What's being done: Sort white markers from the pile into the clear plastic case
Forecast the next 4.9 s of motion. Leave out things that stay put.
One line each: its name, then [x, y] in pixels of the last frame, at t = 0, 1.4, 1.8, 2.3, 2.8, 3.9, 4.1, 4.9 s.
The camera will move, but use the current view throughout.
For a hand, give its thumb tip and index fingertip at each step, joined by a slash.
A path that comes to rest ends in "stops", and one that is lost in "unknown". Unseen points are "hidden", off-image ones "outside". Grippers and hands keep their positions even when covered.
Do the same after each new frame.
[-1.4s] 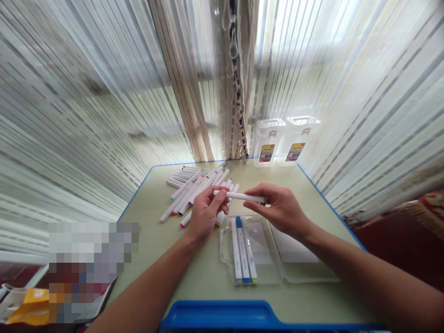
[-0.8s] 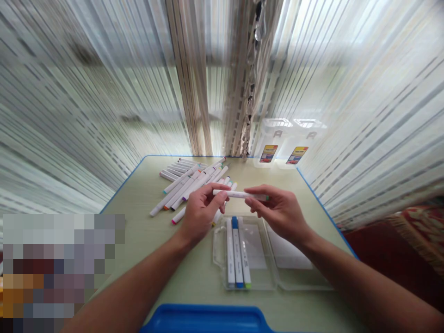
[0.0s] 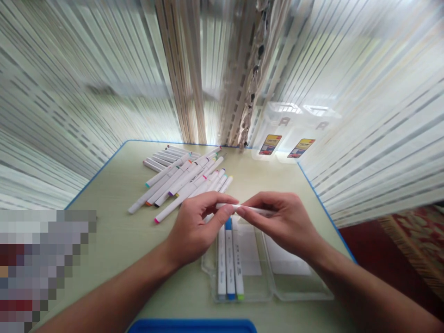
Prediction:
left hand: [235, 209]/[239, 206] [230, 204]/[240, 199] [230, 216]/[244, 199] [237, 218]/[249, 209] [235, 215]/[248, 209] [229, 204]/[245, 210] [231, 206]/[245, 213] [234, 205]/[242, 211]
right hand: [238, 211]/[240, 216] [241, 210]/[246, 216] [245, 210]/[254, 219] [248, 217]/[255, 224] [248, 215]/[253, 222] [247, 216]/[252, 222] [246, 218]/[251, 223] [243, 220]/[249, 220]

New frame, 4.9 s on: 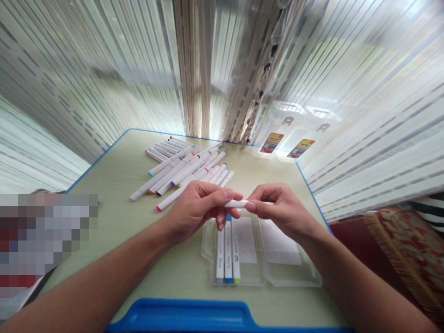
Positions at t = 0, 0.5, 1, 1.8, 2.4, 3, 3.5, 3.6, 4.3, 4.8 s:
white marker with green ends: [248, 204] [251, 203] [250, 199] [249, 200] [250, 200] [245, 201] [252, 203] [246, 203] [238, 198] [237, 189]
left hand: [237, 194]/[244, 201] [241, 202]/[246, 199] [236, 192]/[238, 195] [235, 195]/[239, 199] [238, 203]/[243, 193] [242, 204]/[241, 201] [238, 198]/[238, 206] [238, 198]/[239, 206] [237, 197]/[237, 199] [221, 180]/[223, 183]
right hand: [244, 209]/[249, 211] [247, 206]/[251, 211] [241, 202]/[245, 205] [241, 204]/[244, 207] [245, 205]/[248, 205] [238, 206]/[242, 206] [238, 205]/[240, 205] [239, 204]/[242, 207] [240, 202]/[240, 203] [248, 195]/[240, 191]

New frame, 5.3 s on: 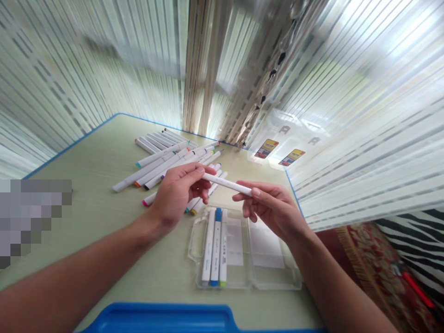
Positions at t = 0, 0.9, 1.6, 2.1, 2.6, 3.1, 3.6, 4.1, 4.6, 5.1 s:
white marker with green ends: [229, 184] [236, 182] [236, 184] [236, 189] [238, 200] [237, 193] [234, 186] [235, 181] [244, 184] [245, 185]
left hand: [210, 171]/[216, 174] [217, 186]/[229, 177] [222, 185]/[228, 180] [231, 193]/[227, 186] [234, 204]/[232, 199] [228, 190]/[229, 187] [215, 176]/[219, 177] [211, 172]/[221, 174] [226, 193]/[236, 180] [232, 195]/[241, 179]
right hand: [251, 191]/[239, 184] [258, 179]/[250, 179] [257, 179]/[251, 181] [244, 191]/[242, 189] [230, 206]/[235, 205] [237, 196]/[234, 195] [251, 190]/[242, 184] [262, 182]/[251, 179] [268, 174]/[258, 175] [265, 175]/[259, 177]

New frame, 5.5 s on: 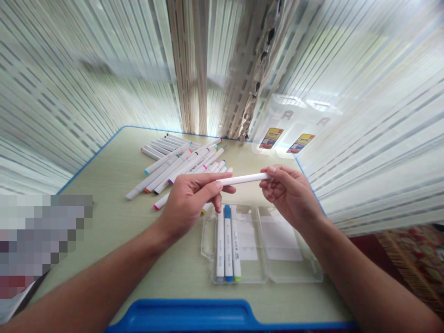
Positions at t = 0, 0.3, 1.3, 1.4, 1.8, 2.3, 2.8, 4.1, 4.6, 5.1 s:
white marker with green ends: [243, 179] [246, 180] [251, 196] [249, 196] [245, 190] [238, 184] [240, 183] [242, 177] [241, 179] [247, 193]
left hand: [226, 185]/[236, 174] [229, 185]/[237, 180] [237, 196]/[243, 196] [237, 197]/[243, 195] [235, 188]/[237, 188] [223, 176]/[225, 180] [217, 173]/[219, 174] [224, 180]/[231, 174] [231, 182]/[228, 178] [236, 195]/[239, 191]
right hand: [266, 168]/[263, 173] [267, 168]/[264, 173] [237, 202]/[248, 202] [237, 201]/[248, 203] [240, 197]/[245, 196] [250, 188]/[244, 186] [264, 188]/[250, 178] [267, 172]/[258, 171] [256, 181]/[255, 179] [238, 200]/[247, 199]

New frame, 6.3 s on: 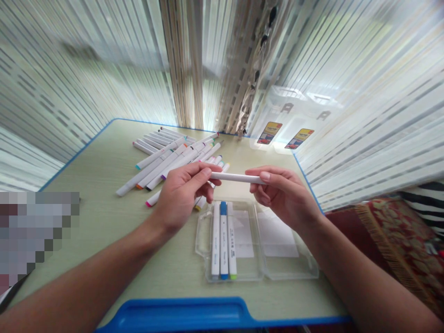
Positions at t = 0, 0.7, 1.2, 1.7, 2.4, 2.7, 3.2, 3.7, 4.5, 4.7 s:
white marker with green ends: [238, 178] [240, 176] [240, 174] [244, 174] [237, 176] [240, 183] [243, 194] [241, 192] [235, 178] [237, 175]
left hand: [217, 171]/[224, 172] [212, 169]/[222, 171] [214, 171]/[224, 170] [226, 183]/[233, 169] [224, 176]/[224, 176] [229, 180]/[226, 181] [236, 191]/[234, 194] [237, 192]/[232, 191] [215, 170]/[219, 174] [212, 169]/[217, 173]
right hand: [260, 175]/[248, 173] [271, 178]/[253, 173] [267, 167]/[253, 168] [267, 162]/[258, 166] [257, 169]/[251, 173] [244, 184]/[244, 181] [232, 199]/[237, 198] [234, 198]/[237, 196] [257, 175]/[249, 174] [264, 173]/[254, 169]

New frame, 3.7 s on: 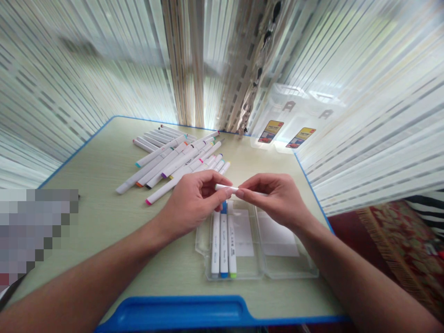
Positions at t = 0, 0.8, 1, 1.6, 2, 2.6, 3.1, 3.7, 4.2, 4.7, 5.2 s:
white marker with green ends: [241, 191] [236, 176] [238, 173] [238, 170] [241, 170] [238, 172] [239, 178] [243, 190] [241, 187] [236, 177] [240, 174]
left hand: [237, 191]/[233, 190] [215, 168]/[220, 172] [213, 167]/[217, 172] [213, 166]/[222, 168] [220, 173]/[227, 165] [222, 173]/[226, 169] [228, 178]/[227, 175] [235, 191]/[236, 188] [233, 187]/[234, 187] [217, 173]/[224, 174] [212, 170]/[219, 171]
right hand: [235, 196]/[237, 195] [258, 174]/[250, 172] [265, 172]/[255, 168] [265, 164]/[255, 164] [266, 164]/[257, 165] [257, 166]/[255, 169] [248, 179]/[254, 180] [234, 192]/[240, 195] [238, 189]/[241, 191] [253, 173]/[246, 176] [264, 169]/[252, 170]

